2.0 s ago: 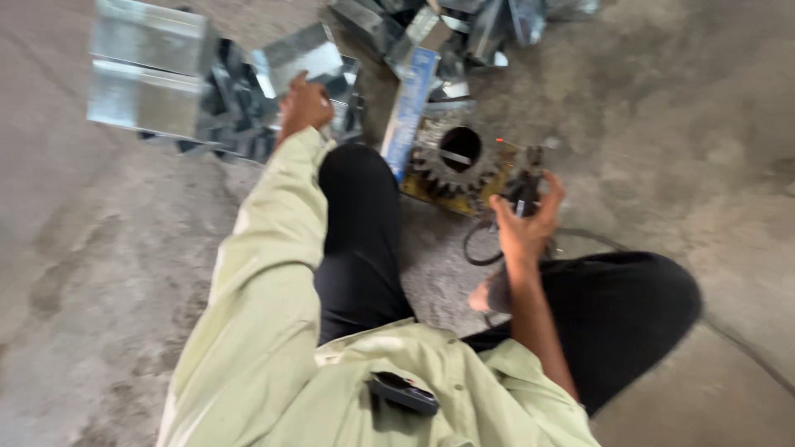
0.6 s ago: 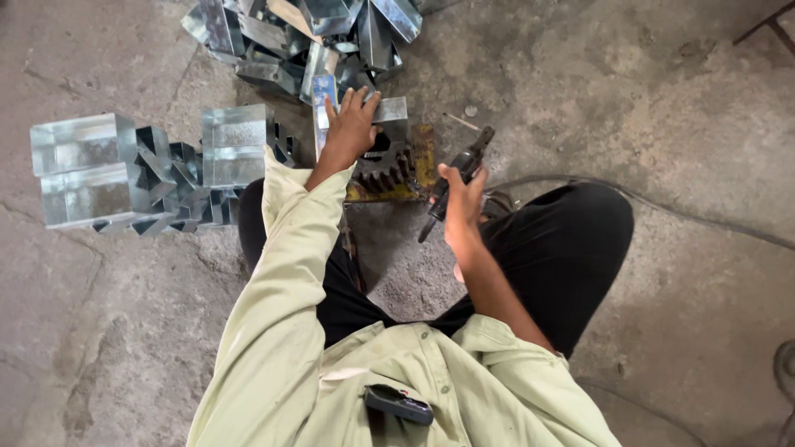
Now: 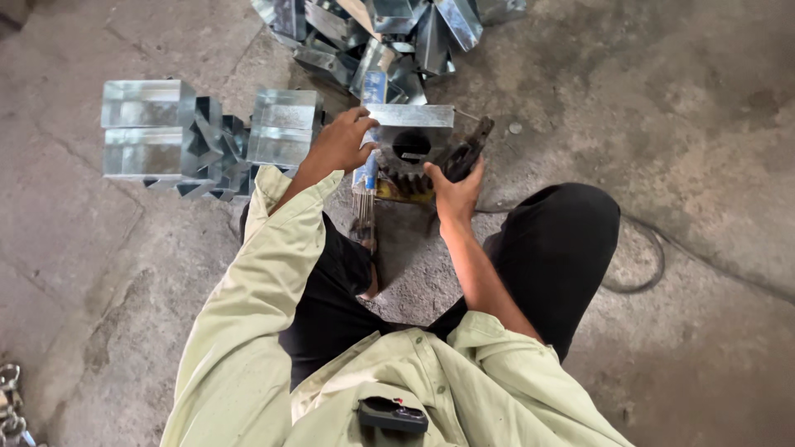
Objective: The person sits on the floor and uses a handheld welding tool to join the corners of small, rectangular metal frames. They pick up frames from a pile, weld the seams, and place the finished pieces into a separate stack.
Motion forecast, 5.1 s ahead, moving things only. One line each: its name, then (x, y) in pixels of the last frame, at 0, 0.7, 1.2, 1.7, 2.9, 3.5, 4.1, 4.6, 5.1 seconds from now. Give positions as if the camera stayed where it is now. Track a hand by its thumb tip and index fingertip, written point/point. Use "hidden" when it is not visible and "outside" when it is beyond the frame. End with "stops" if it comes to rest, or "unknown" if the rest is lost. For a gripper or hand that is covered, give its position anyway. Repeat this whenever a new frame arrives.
black welding electrode holder: (463, 155) (452, 149) (453, 148) (456, 146) (454, 150) (467, 144) (463, 148) (448, 152) (447, 151)
galvanized rectangular metal tray: (409, 118) (403, 113) (407, 113) (407, 113) (407, 113) (407, 113) (396, 93) (395, 98) (397, 101)
left hand: (373, 147)/(376, 121) (385, 131)/(390, 97) (391, 108)/(383, 73) (380, 91)/(375, 64) (378, 89)/(375, 63) (379, 83)/(369, 53) (399, 93)/(391, 94) (396, 105)/(394, 112) (398, 108)/(398, 119)
right hand: (428, 165)/(475, 150) (419, 163)/(467, 128) (419, 166)/(466, 130) (422, 164)/(469, 128) (423, 164)/(467, 130) (430, 158)/(483, 130) (427, 165)/(480, 134) (419, 174)/(462, 136) (416, 172)/(461, 133)

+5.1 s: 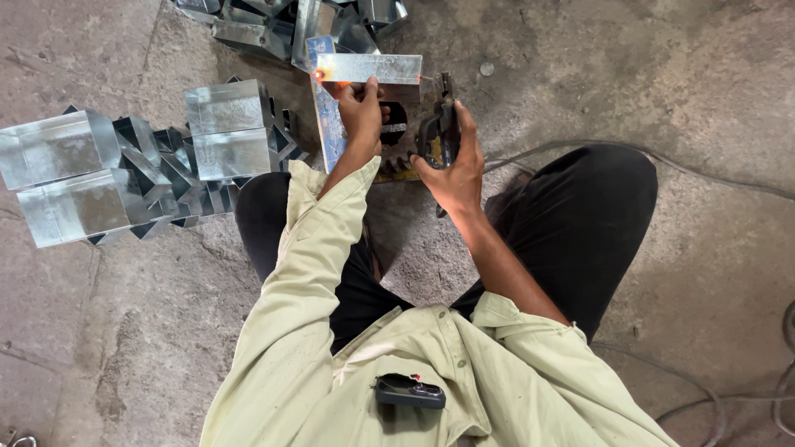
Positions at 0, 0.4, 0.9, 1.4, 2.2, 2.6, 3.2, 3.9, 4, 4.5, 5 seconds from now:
black welding electrode holder: (445, 127) (444, 123) (451, 123) (450, 124) (458, 121) (462, 119) (459, 123) (451, 125) (451, 124) (452, 125) (464, 118)
galvanized rectangular metal tray: (369, 71) (368, 71) (369, 71) (369, 72) (371, 73) (370, 98) (371, 101) (375, 97) (375, 97) (375, 97) (382, 98)
left hand: (371, 77)/(374, 89) (372, 78)/(373, 89) (371, 77)/(374, 86) (375, 77)/(376, 90) (372, 78)/(377, 88) (382, 128)/(382, 119) (386, 89)/(388, 76) (348, 56)/(350, 46) (347, 56)/(348, 45) (343, 46)/(331, 28) (384, 116)/(372, 73)
right hand: (414, 157)/(458, 103) (416, 154)/(456, 103) (419, 152)/(465, 101) (417, 152)/(461, 103) (421, 149)/(472, 100) (427, 148)/(482, 98) (423, 152)/(474, 101) (420, 156)/(461, 101) (420, 156)/(458, 102) (423, 150)/(462, 106) (427, 148)/(481, 97)

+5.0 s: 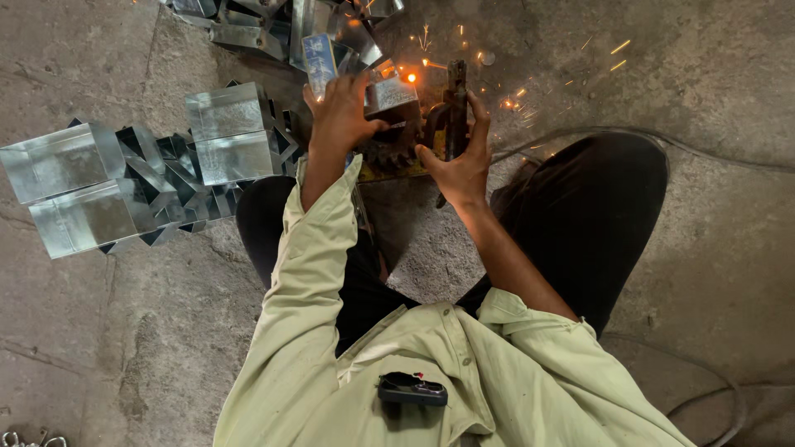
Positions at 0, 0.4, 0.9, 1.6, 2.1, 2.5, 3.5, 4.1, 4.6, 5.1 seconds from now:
black welding electrode holder: (455, 114) (474, 109) (472, 108) (444, 123) (449, 121) (446, 123) (461, 112) (460, 125) (459, 123) (454, 146)
galvanized rectangular metal tray: (374, 98) (373, 105) (373, 68) (367, 77) (369, 76) (368, 75) (370, 75) (360, 98) (221, 40) hidden
left hand: (378, 117)/(363, 74) (368, 125)/(369, 94) (362, 70)/(364, 69) (363, 80)/(370, 88) (364, 78)/(369, 90) (363, 78)/(370, 89) (366, 78)/(370, 83) (358, 71)/(356, 77) (235, 64)/(236, 69) (270, 208)/(270, 201)
right hand: (420, 146)/(470, 91) (432, 138)/(497, 92) (433, 138)/(497, 91) (417, 156)/(454, 101) (420, 152)/(461, 98) (419, 154)/(455, 101) (429, 146)/(476, 101) (428, 149)/(477, 99) (429, 154)/(476, 103) (432, 173)/(471, 125)

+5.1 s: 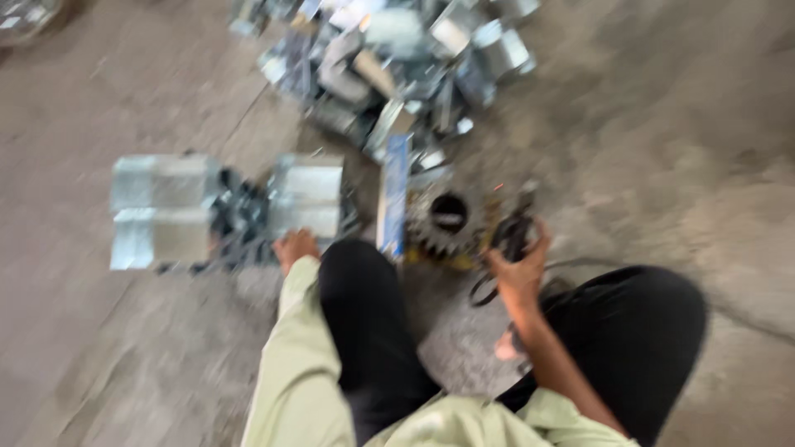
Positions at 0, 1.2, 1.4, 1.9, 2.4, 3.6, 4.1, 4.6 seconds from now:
galvanized rectangular metal tray: (304, 219) (437, 201) (445, 189) (456, 187) stops
left hand: (310, 242)/(311, 236) (438, 219)/(462, 185) (445, 205)/(465, 173) (450, 199)/(461, 155) (410, 160)/(420, 136) (421, 160)/(429, 141) (423, 159)/(432, 143) (425, 156)/(431, 129)

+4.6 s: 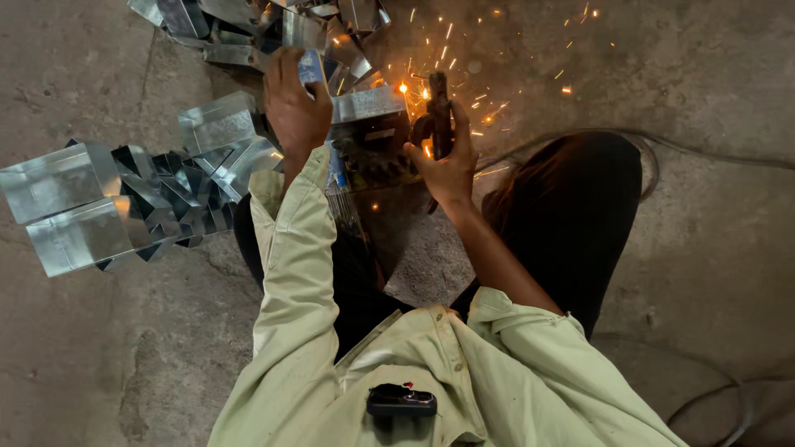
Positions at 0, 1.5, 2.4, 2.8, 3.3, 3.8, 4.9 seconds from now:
black welding electrode holder: (439, 122) (426, 135) (432, 139) (437, 124) (439, 126) (433, 131) (437, 123)
galvanized rectangular metal tray: (366, 106) (353, 89) (356, 87) (360, 111) (364, 101) (364, 113) (366, 112)
left hand: (312, 85)/(302, 51) (352, 94)/(359, 100) (354, 95)/(353, 99) (368, 96)/(368, 92) (360, 102)/(369, 84) (356, 100)/(365, 81) (349, 85)/(334, 60)
right hand: (407, 147)/(452, 101) (399, 158)/(434, 105) (408, 148)/(438, 101) (407, 148)/(446, 98) (408, 147)/(451, 97) (405, 153)/(442, 103) (408, 146)/(449, 97)

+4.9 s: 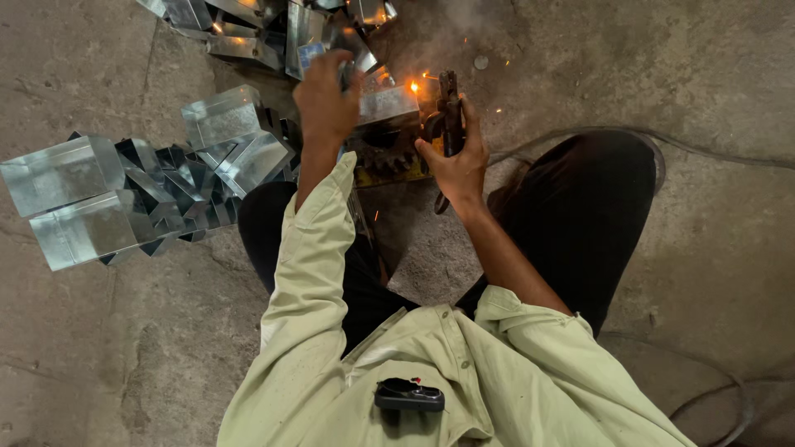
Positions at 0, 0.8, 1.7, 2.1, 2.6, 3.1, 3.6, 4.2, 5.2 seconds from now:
black welding electrode holder: (450, 119) (441, 126) (439, 127) (443, 127) (458, 115) (472, 103) (493, 100) (473, 114) (451, 127)
galvanized rectangular metal tray: (378, 107) (361, 82) (368, 84) (370, 78) (369, 80) (360, 80) (369, 99) hidden hidden
left hand: (361, 79)/(346, 53) (364, 83)/(364, 86) (342, 87)/(342, 98) (345, 82)/(337, 90) (338, 86)/(340, 97) (351, 85)/(355, 84) (360, 81)/(362, 87) unknown
right hand: (420, 142)/(463, 93) (414, 150)/(449, 105) (413, 152)/(443, 105) (416, 151)/(440, 117) (427, 135)/(470, 88) (443, 123)/(495, 87) (459, 119)/(507, 91) (446, 126)/(491, 93) (428, 143)/(462, 105)

